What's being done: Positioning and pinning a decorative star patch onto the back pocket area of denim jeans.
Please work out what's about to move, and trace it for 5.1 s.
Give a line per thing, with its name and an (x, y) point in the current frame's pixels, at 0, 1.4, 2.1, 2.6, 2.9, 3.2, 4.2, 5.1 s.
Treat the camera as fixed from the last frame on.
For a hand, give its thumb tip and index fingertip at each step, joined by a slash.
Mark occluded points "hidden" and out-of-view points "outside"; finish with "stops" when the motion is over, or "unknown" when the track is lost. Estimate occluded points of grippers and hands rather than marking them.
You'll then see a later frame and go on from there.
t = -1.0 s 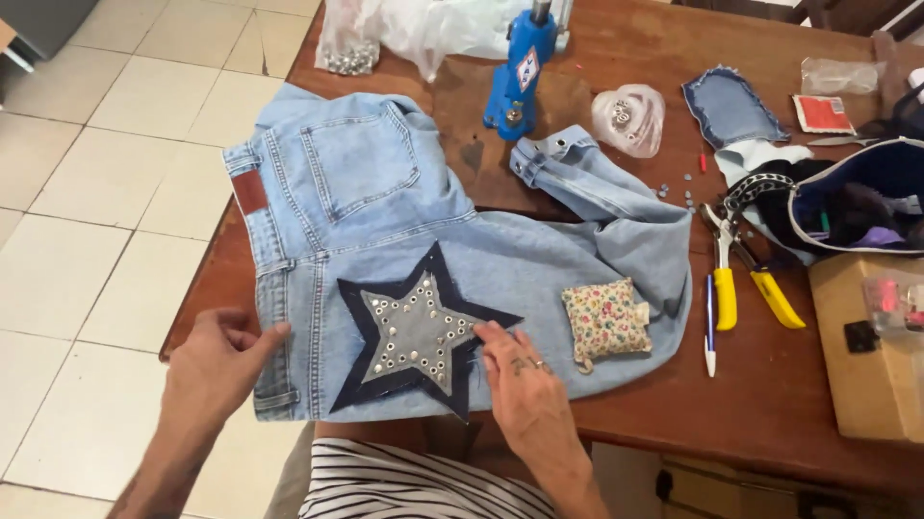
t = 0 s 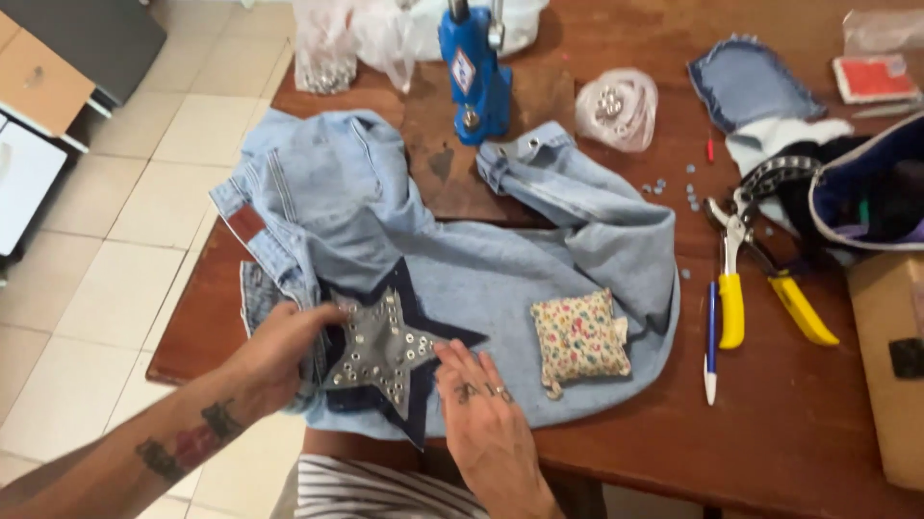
light blue denim jeans: (440, 259) (461, 270) (444, 267) (444, 266) (437, 265) (437, 267) (439, 270) (397, 276)
studded star patch: (387, 350) (403, 371) (415, 362) (409, 361) (410, 362) (415, 369) (402, 373) (402, 373)
left hand: (351, 310)/(341, 318) (449, 348)/(423, 346) (448, 339)/(424, 340) (445, 337)/(411, 321) (444, 341)/(422, 326) (445, 360)/(441, 337) (315, 382)/(319, 369) (299, 306)/(303, 260)
right hand: (443, 389)/(444, 381) (449, 392)/(451, 382) (477, 347)/(481, 348) (475, 347)/(474, 349) (480, 345)/(473, 351) (481, 342)/(475, 349) (486, 387)/(506, 350) (411, 291)/(388, 257)

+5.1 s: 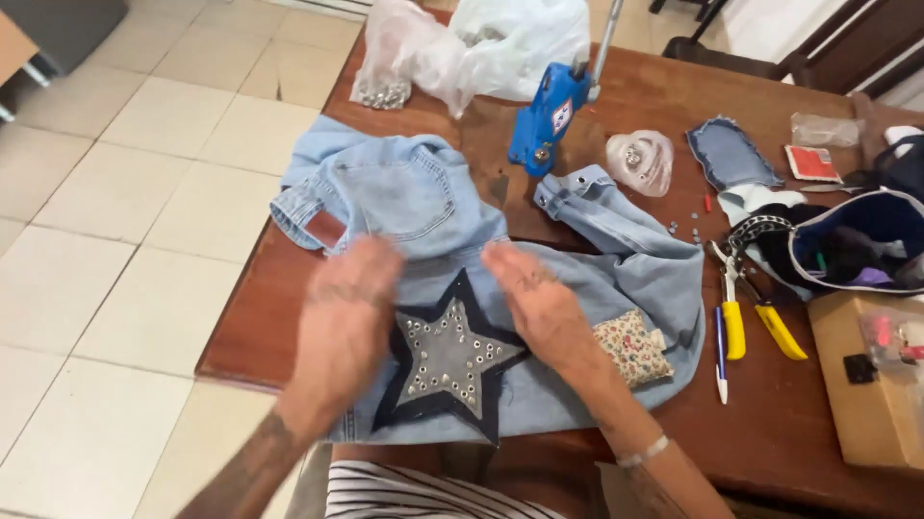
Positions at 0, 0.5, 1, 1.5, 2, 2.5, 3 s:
light blue denim jeans: (484, 267) (472, 250) (470, 247) (470, 247) (470, 247) (478, 248) (483, 249)
studded star patch: (448, 358) (427, 313) stops
left hand: (391, 286)/(398, 244) (413, 295)/(422, 242) (431, 362)/(438, 295) (435, 348)/(442, 298) (432, 293)/(444, 257) (411, 306)/(424, 253) (442, 429)/(449, 361)
right hand: (495, 282)/(478, 249) (448, 321)/(447, 252) (456, 305)/(453, 253) (463, 300)/(465, 246) (452, 367)/(451, 314) (502, 357)/(495, 318) (619, 337)/(613, 321)

